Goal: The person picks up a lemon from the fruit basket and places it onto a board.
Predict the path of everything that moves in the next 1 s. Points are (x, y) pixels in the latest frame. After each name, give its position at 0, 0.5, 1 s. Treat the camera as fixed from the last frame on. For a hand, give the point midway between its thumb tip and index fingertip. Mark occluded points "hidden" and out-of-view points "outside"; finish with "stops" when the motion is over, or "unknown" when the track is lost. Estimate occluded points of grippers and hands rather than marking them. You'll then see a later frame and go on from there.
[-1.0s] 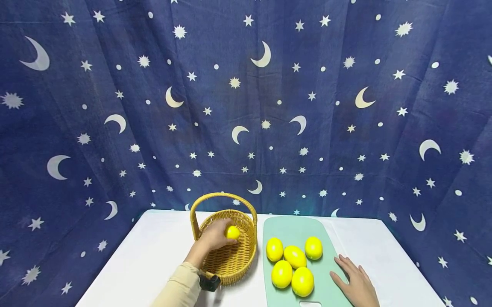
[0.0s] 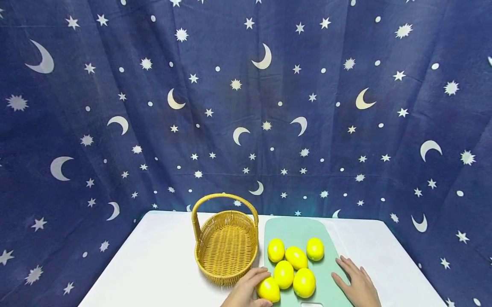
yellow lemon: (268, 290) (277, 279) (280, 273)
left hand: (275, 291) (281, 280) (281, 273)

